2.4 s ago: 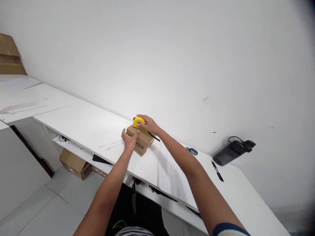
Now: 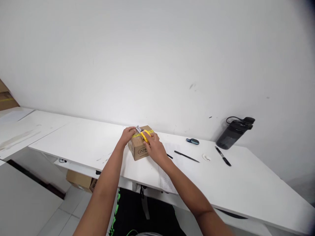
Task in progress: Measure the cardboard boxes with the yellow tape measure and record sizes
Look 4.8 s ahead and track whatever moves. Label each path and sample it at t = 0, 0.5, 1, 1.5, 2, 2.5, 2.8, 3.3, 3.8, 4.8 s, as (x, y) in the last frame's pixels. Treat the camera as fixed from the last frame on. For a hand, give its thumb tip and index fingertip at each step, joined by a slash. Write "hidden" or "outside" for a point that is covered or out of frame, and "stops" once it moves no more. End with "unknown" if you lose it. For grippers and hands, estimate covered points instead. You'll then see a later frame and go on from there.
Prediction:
small cardboard box with yellow tape: (140, 144) (141, 145) (135, 143) (137, 149) (137, 144) (135, 150) (134, 144) (133, 135) stops
yellow tape measure: (145, 136) (142, 128) (138, 122) (123, 133) (159, 134) (126, 134) (141, 132) (184, 143) (172, 142) (173, 143)
slim black pen: (187, 156) (187, 156) (187, 156) (187, 156) (187, 156) (187, 156) (187, 156) (188, 147) (190, 141) (199, 157)
left hand: (136, 130)/(137, 129) (137, 131)/(138, 127) (120, 142)/(116, 137) (125, 142)/(116, 135) (124, 142)/(121, 134) (125, 142)/(119, 134) (125, 140)/(118, 137) (178, 145)/(169, 138) (172, 136)/(170, 139) (173, 135)/(173, 141)
right hand: (146, 141)/(143, 131) (143, 133)/(143, 123) (136, 124)/(138, 115) (125, 137)/(121, 125) (160, 139)/(157, 128) (128, 137)/(125, 124) (143, 138)/(142, 125) (187, 147)/(182, 141) (194, 148)/(192, 149) (185, 154)/(187, 161)

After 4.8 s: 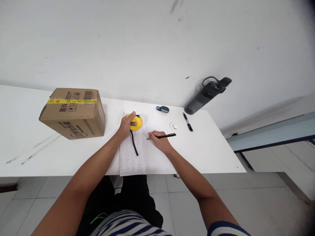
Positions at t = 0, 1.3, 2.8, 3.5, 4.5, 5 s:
small cardboard box with yellow tape: (75, 113) (75, 113) (75, 113) (75, 113) (92, 120) (87, 122)
yellow tape measure: (135, 123) (135, 122) (134, 124) (36, 126) (100, 108) (61, 105)
slim black pen: (163, 136) (165, 135) (147, 126) (135, 135) stops
right hand: (149, 133)/(150, 140) (150, 133)/(153, 141) (157, 130)/(152, 122) (48, 136)/(69, 102) (98, 119)/(106, 109) (59, 115)/(67, 100)

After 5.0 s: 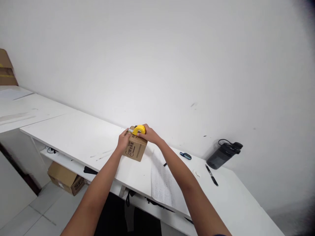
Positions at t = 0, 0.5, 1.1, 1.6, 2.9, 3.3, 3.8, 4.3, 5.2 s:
small cardboard box with yellow tape: (135, 145) (132, 143) (130, 144) (130, 143) (128, 149) (130, 149) (131, 147) (131, 146) (132, 150)
yellow tape measure: (139, 130) (137, 123) (138, 132) (143, 136) hidden (127, 132) (144, 137) (150, 138) (127, 132)
left hand: (131, 132)/(129, 128) (128, 120)/(127, 120) (131, 118)/(131, 127) (131, 120)/(131, 127) (126, 142)/(119, 134) (129, 141)/(127, 134) (128, 140)/(123, 131) stops
right hand: (138, 134)/(141, 129) (135, 123)/(139, 118) (136, 131)/(138, 125) (141, 138)/(144, 130) unknown

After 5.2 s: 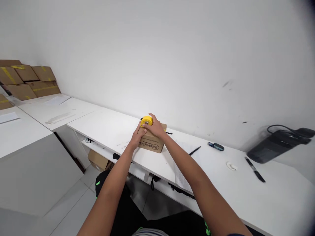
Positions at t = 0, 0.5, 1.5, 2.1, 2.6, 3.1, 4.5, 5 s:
small cardboard box with yellow tape: (153, 139) (158, 135) (159, 123) (159, 125) (158, 123) (159, 122) (156, 123) (156, 123)
yellow tape measure: (146, 121) (172, 120) (228, 150) (229, 154) (234, 158) (230, 160) stops
left hand: (147, 129)/(142, 122) (151, 128)/(143, 121) (157, 119)/(150, 117) (157, 120)/(151, 117) (157, 118)/(150, 115) (156, 117)/(148, 115) (188, 149)/(182, 140) (189, 149)/(184, 141)
right hand: (145, 125)/(148, 115) (170, 118)/(169, 118) (234, 147)/(224, 147) (238, 152)/(229, 150) (231, 154)/(242, 156) (230, 156)/(235, 159) (203, 151)/(195, 149) (204, 153)/(198, 151)

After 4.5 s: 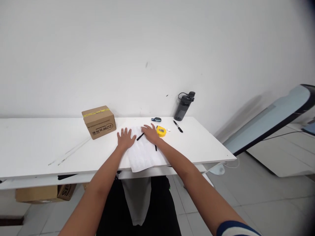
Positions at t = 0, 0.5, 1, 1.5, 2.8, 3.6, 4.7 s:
slim black pen: (141, 136) (143, 133) (150, 137) (152, 131) stops
right hand: (146, 132)/(141, 132) (147, 133)/(143, 133) (146, 130)/(145, 133) (142, 131)/(147, 137) (143, 132)/(148, 137) stops

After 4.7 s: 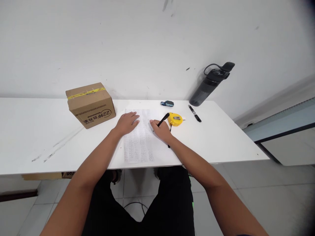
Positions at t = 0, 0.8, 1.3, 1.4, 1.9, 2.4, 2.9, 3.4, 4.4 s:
small cardboard box with yellow tape: (91, 105) (91, 105) (91, 105) (91, 105) (91, 105) (87, 104) (91, 136) (86, 160) (81, 161)
yellow tape measure: (176, 119) (176, 119) (176, 119) (176, 119) (176, 119) (171, 117) (178, 113) (33, 195) (16, 148)
slim black pen: (161, 122) (164, 124) (164, 126) (163, 127) (143, 126) stops
left hand: (138, 121)/(139, 117) (138, 121)/(140, 117) (138, 121)/(139, 117) (138, 121)/(139, 117) (138, 120)/(139, 116) (112, 112)/(106, 95) (82, 150)/(93, 130) (58, 139)/(75, 158) (28, 108)/(61, 117)
right hand: (151, 121)/(158, 128) (151, 120)/(155, 128) (151, 120)/(153, 128) (151, 121)/(154, 128) (162, 116)/(162, 110) (163, 116)/(174, 112) (165, 114)/(179, 101) (79, 146)/(38, 123) (53, 132)/(72, 115)

